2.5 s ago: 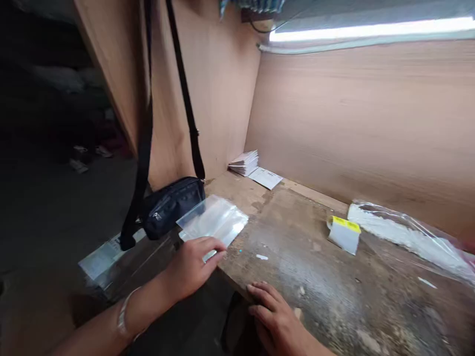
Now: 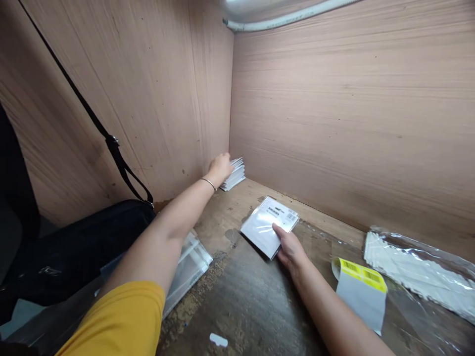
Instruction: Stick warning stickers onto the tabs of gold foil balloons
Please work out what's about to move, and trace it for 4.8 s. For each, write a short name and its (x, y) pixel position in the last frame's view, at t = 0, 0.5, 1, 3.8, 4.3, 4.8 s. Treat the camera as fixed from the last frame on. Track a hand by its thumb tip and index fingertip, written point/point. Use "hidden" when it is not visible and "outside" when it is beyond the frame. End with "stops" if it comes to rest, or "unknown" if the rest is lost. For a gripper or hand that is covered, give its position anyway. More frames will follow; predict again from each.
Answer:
stack of foil balloon packets: (269, 225) (267, 227) (282, 232) (309, 340) stops
left hand: (237, 166)/(233, 161) (226, 168)/(224, 164) (258, 228)/(265, 226) (224, 178)/(225, 173) stops
right hand: (271, 223)/(270, 218) (269, 227)/(268, 222) (286, 224)/(273, 221) (303, 287)/(304, 285) (313, 298)/(312, 299) (305, 292)/(306, 299)

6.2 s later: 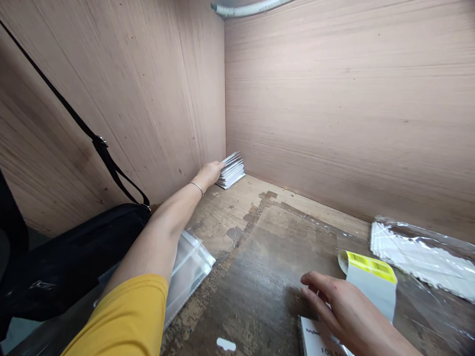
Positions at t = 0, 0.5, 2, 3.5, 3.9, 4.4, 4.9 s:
small batch of foil balloon packets: (230, 162) (230, 163) outside hidden hidden hidden hidden
left hand: (225, 173)/(224, 167) (224, 176)/(222, 170) outside unknown
right hand: (304, 286)/(305, 297) (305, 288)/(304, 299) outside unknown

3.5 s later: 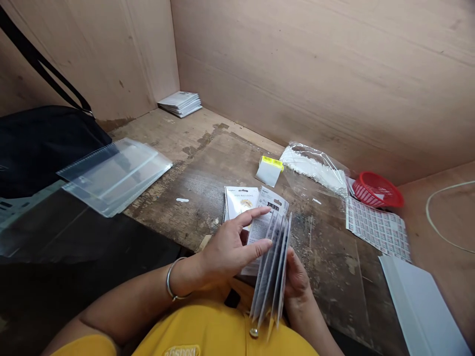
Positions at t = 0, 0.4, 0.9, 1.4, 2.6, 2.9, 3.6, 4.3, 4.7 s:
small batch of foil balloon packets: (269, 259) (267, 258) (266, 255) (263, 256) (258, 235) (259, 234) (275, 245) (276, 210) (251, 212)
left hand: (271, 243)/(268, 210) (264, 235)/(271, 226) (263, 240)/(269, 212) (262, 240)/(261, 234) (252, 218)/(252, 214) (252, 217)/(251, 210) (260, 228)/(266, 222) (243, 209)/(229, 185) (243, 200)/(237, 196)
right hand: (285, 247)/(276, 244) (285, 248)/(275, 244) (281, 246)/(274, 243) (278, 246)/(273, 245) (322, 240)/(328, 215) (284, 231)/(299, 198) unknown

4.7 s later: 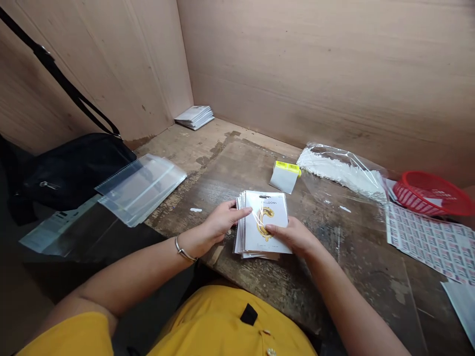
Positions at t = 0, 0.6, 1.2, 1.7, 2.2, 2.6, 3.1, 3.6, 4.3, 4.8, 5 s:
stack of foil balloon packets: (256, 247) (292, 249) (289, 234) (277, 213) (295, 239) (297, 248) (298, 275) (332, 312) outside outside (389, 340)
clear plastic bag: hidden (377, 295) (377, 295) (377, 295) (377, 295) (377, 295) (377, 295) (377, 295) (377, 292) (300, 241) (257, 216)
left hand: (255, 211)/(250, 205) (281, 264)/(283, 228) (281, 247)/(281, 230) (303, 243)/(290, 222) (285, 256)/(283, 224) (283, 260)/(282, 240) (304, 272)/(304, 262) (347, 316)/(332, 290) (375, 325)/(370, 320) (280, 268)/(286, 266) (245, 247)/(251, 235)
right hand: (265, 227)/(261, 221) (286, 259)/(289, 229) (282, 257)/(279, 240) (279, 242)/(279, 224) (297, 257)/(288, 238) (289, 260)/(285, 248) (329, 277)/(312, 258) (377, 334)/(355, 302) unknown

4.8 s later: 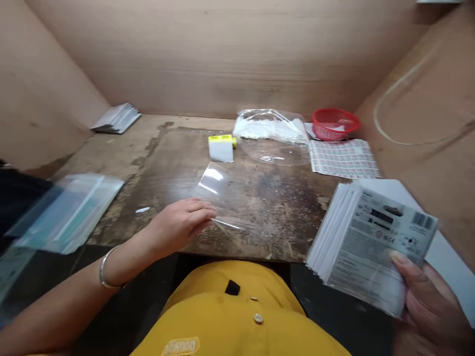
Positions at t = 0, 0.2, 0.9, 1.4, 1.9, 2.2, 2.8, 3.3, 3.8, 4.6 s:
stack of foil balloon packets: (373, 244) (305, 236) (233, 237) (233, 238) (228, 237) (229, 237) (226, 236) (220, 232) (211, 237) (212, 228)
clear plastic bag: (232, 196) (202, 192) (196, 185) (196, 185) (196, 184) (194, 181) (191, 176) (189, 174) (175, 173) (182, 169)
left hand: (211, 223)/(220, 220) (193, 222)/(198, 210) (205, 207)/(205, 206) (203, 201)/(203, 205) (206, 201)/(205, 203) (202, 196)/(206, 197) (205, 199)/(214, 190) (202, 197)/(214, 191) (193, 192)/(207, 184) (191, 199)/(206, 192)
right hand: (388, 247)/(376, 235) (314, 228)/(307, 218) (234, 225)/(233, 223) (233, 225)/(233, 224) (230, 224)/(230, 222) (231, 224)/(230, 223) (229, 222)/(225, 215) (221, 218)/(215, 200) (212, 228)/(205, 205) (211, 213)/(209, 187)

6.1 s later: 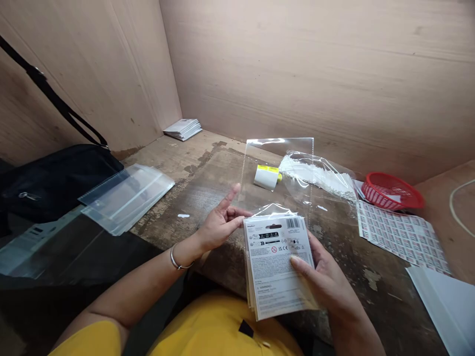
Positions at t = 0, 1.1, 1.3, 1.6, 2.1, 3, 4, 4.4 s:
stack of foil balloon packets: (278, 265) (264, 260) (264, 260) (266, 254) (273, 252) (266, 262) (263, 252) (259, 241)
clear plastic bag: (278, 181) (263, 174) (264, 180) (265, 165) (320, 152) (260, 180) (257, 171) (248, 157)
left hand: (247, 219)/(243, 192) (231, 217)/(231, 215) (231, 215)/(231, 217) (229, 224)/(230, 222) (241, 215)/(244, 205) (244, 225)/(247, 221) (224, 239)/(226, 242) (248, 228)/(242, 207)
right hand: (294, 254)/(293, 223) (276, 253)/(278, 225) (276, 250)/(275, 227) (276, 254)/(285, 226) (282, 265)/(289, 238) (280, 259)/(283, 230) (272, 257)/(281, 230) (269, 256)/(278, 228)

